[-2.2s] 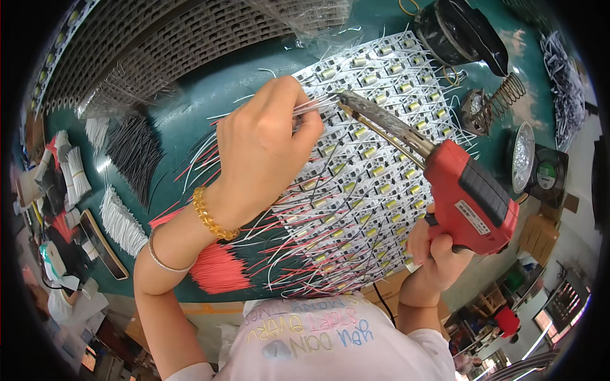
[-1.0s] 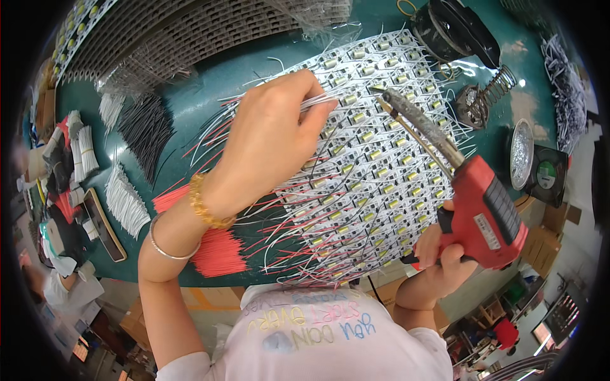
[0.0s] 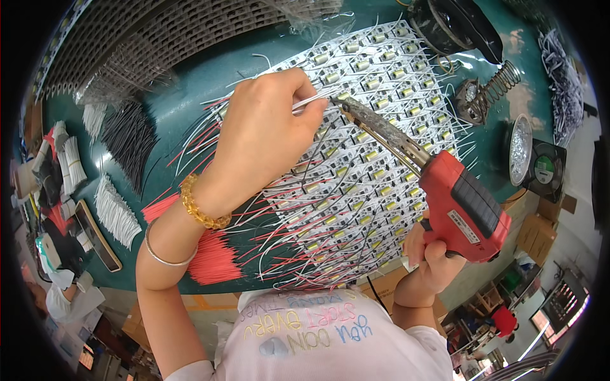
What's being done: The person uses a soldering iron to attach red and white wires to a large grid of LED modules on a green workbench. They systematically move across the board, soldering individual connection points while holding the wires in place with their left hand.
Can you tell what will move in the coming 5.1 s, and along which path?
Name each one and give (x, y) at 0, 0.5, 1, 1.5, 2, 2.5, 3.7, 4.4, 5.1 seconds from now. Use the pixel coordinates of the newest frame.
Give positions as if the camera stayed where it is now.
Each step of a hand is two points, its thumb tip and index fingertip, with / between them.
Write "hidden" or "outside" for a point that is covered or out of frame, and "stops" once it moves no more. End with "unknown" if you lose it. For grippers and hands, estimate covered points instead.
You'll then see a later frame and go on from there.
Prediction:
red soldering gun: (445, 176) (445, 178) (454, 187) (475, 209) (460, 205) (439, 201) (446, 224) (434, 220) (432, 217)
bunch of white wires: (309, 100) (308, 99) (308, 100) (182, 85) (324, 117) (331, 121) (335, 138) stops
left hand: (324, 106)/(304, 104) (322, 106)/(305, 104) (325, 106)/(307, 104) (189, 99)/(180, 113) (331, 120)/(316, 118) (330, 129)/(315, 130) (335, 142)/(326, 142) stops
right hand: (429, 245)/(433, 206) (423, 243)/(431, 202) (429, 252)/(437, 204) (448, 269)/(451, 217) (434, 272)/(440, 218) (416, 251)/(423, 218) (426, 274)/(432, 234) (396, 262)/(403, 240) (400, 264)/(416, 234)

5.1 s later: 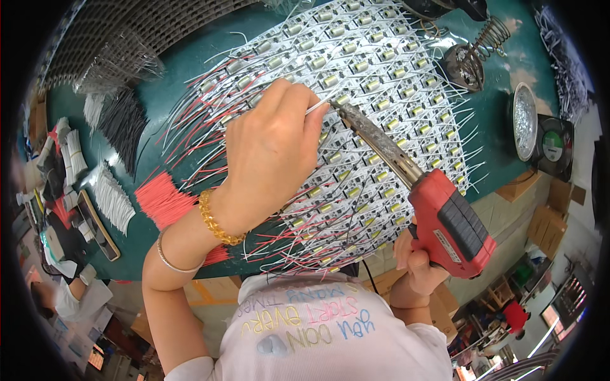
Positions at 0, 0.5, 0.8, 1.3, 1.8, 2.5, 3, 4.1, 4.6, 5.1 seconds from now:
red soldering gun: (434, 194) (438, 198) (444, 196) (469, 211) (461, 219) (438, 218) (446, 229) (453, 244) (445, 235) (440, 234)
bunch of white wires: (315, 107) (315, 108) (314, 106) (334, 119) (315, 131) (314, 138) (314, 138) (331, 152) (346, 149) (332, 148)
left hand: (318, 109)/(307, 109) (316, 111)/(306, 112) (318, 109)/(306, 110) (331, 127)/(331, 120) (325, 131)/(312, 131) (324, 134)/(315, 135) (326, 133)/(316, 134) (335, 149)/(326, 151) (344, 152)/(333, 159) (333, 145)/(327, 148)
right hand: (400, 247)/(418, 215) (405, 253)/(422, 211) (414, 251)/(426, 208) (452, 266)/(433, 214) (436, 282)/(433, 221) (410, 263)/(418, 225) (397, 268)/(415, 230) (422, 303)/(427, 243) (407, 271)/(417, 242) (413, 275)/(417, 239)

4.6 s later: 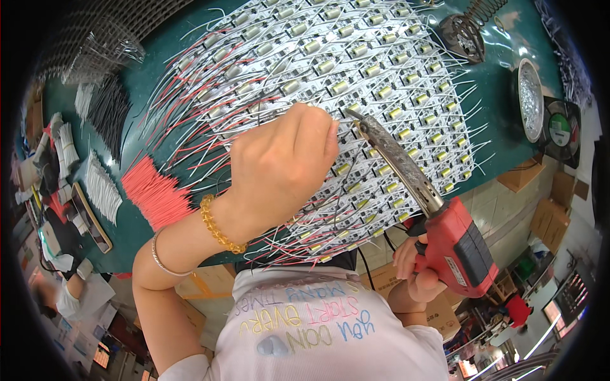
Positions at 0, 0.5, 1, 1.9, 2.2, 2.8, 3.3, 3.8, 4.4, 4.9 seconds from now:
red soldering gun: (449, 222) (444, 220) (449, 222) (472, 242) (468, 244) (472, 239) (465, 243) (443, 235) stops
bunch of white wires: (334, 122) (319, 122) (319, 126) (346, 136) hidden hidden hidden hidden (331, 145) (330, 144)
left hand: (332, 126)/(319, 132) (320, 119)/(313, 122) (322, 121)/(316, 125) (337, 140)/(331, 139) (330, 138)/(327, 138) (339, 159)/(335, 156) (335, 137)/(329, 135) (335, 145)/(327, 150) (331, 144)/(325, 146) (333, 144)/(325, 145)
right hand: (408, 262)/(419, 230) (414, 266)/(419, 226) (406, 268)/(421, 224) (442, 294)/(436, 239) (441, 302)/(429, 238) (446, 291)/(419, 281) (438, 298)/(427, 236) (408, 265)/(413, 242) (392, 257)/(399, 248) (400, 253)/(401, 243)

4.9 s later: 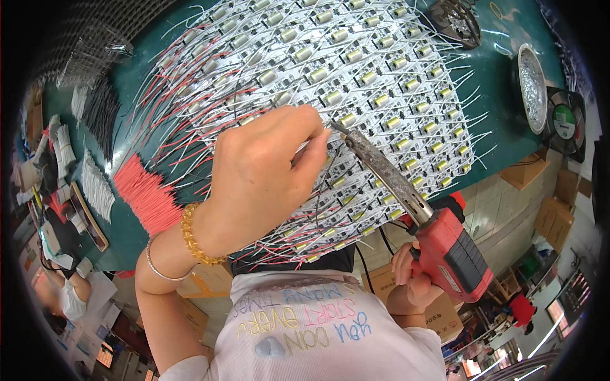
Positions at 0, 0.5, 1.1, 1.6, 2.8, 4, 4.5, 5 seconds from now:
red soldering gun: (440, 232) (450, 238) (479, 249) (446, 250) (453, 272) (482, 253) (478, 252) (470, 258)
bunch of white wires: (315, 137) (315, 138) (320, 148) (324, 157) hidden hidden hidden hidden
left hand: (318, 137)/(308, 139) (318, 136)/(308, 140) (324, 160)/(321, 158) (329, 149)/(321, 151) (336, 170)/(338, 169) (316, 177)/(317, 171) (102, 185)/(98, 187) (81, 192)/(79, 188)
right hand: (396, 254)/(397, 243) (405, 270)/(416, 244) (443, 310)/(445, 238) (408, 304)/(421, 245) (423, 328)/(423, 262) (452, 296)/(445, 242) (452, 292)/(449, 240) (440, 303)/(438, 247)

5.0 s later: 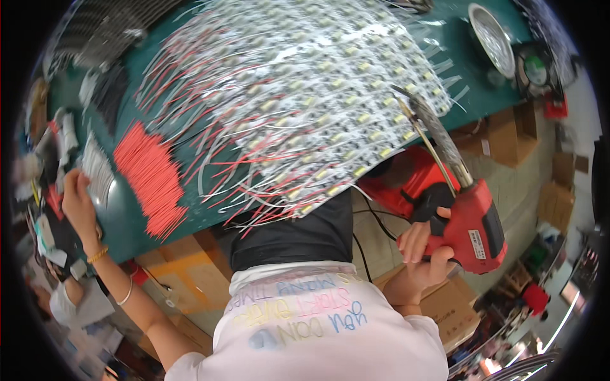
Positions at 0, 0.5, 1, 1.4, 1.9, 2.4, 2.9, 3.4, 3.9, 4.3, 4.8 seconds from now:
red soldering gun: (474, 204) (475, 214) (461, 245) (449, 243) (443, 242) (452, 239) (473, 242) (447, 251) (449, 256) (439, 258) (449, 256)
bunch of white wires: (86, 179) (187, 146) (335, 134) (323, 144) (330, 144) (332, 145) (348, 161) (335, 166) stops
left hand: (79, 176)/(78, 172) (175, 155)/(176, 152) (324, 140)/(318, 141) (326, 142)/(321, 143) (328, 149)/(326, 147) (328, 149)/(328, 147) (336, 162)/(334, 163) stops
right hand: (453, 257)/(439, 202) (453, 265)/(438, 210) (443, 295)/(431, 240) (417, 297)/(417, 260) (405, 297)/(413, 249) (425, 297)/(424, 230) (442, 294)/(433, 250) (425, 307)/(416, 251) (421, 301)/(423, 251) (396, 301)/(413, 255) (420, 300)/(411, 286)

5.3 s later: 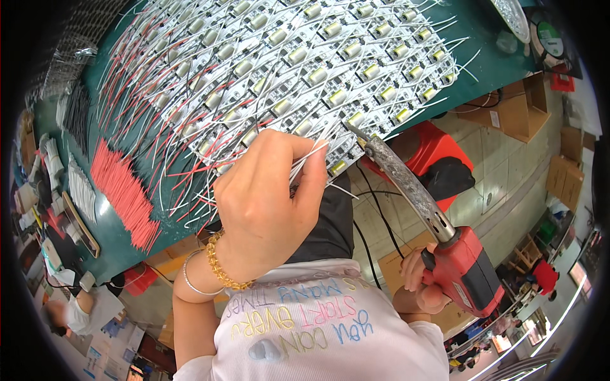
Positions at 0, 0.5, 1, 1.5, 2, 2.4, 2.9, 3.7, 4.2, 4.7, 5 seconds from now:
red soldering gun: (457, 250) (465, 250) (471, 259) (447, 261) (446, 264) (467, 250) (507, 185) (501, 193) (515, 196) (565, 215) (507, 246)
bunch of white wires: (303, 160) (300, 158) (341, 163) (333, 169) (331, 169) (330, 168) (73, 165) hidden hidden hidden hidden
bunch of red wires: hidden hidden hidden hidden hidden hidden hidden (96, 145) (81, 132) (234, 173) (341, 151)
left hand: (315, 153)/(305, 157) (309, 151)/(301, 154) (331, 168)/(329, 168) (330, 167)/(325, 170) (328, 168)/(323, 172) (319, 168)/(318, 175) (78, 175)/(76, 177) (94, 155)/(90, 157) (74, 140)/(71, 134) (220, 177)/(216, 178) (338, 159)/(327, 168)
right hand: (427, 302)/(419, 244) (442, 309)/(438, 241) (441, 311)/(435, 244) (405, 280)/(410, 264) (399, 275)/(402, 268) (436, 293)/(440, 236) (482, 235)/(475, 173) (466, 249)/(469, 181) (476, 240)/(486, 181) (533, 245)/(542, 188) (461, 285)/(474, 221)

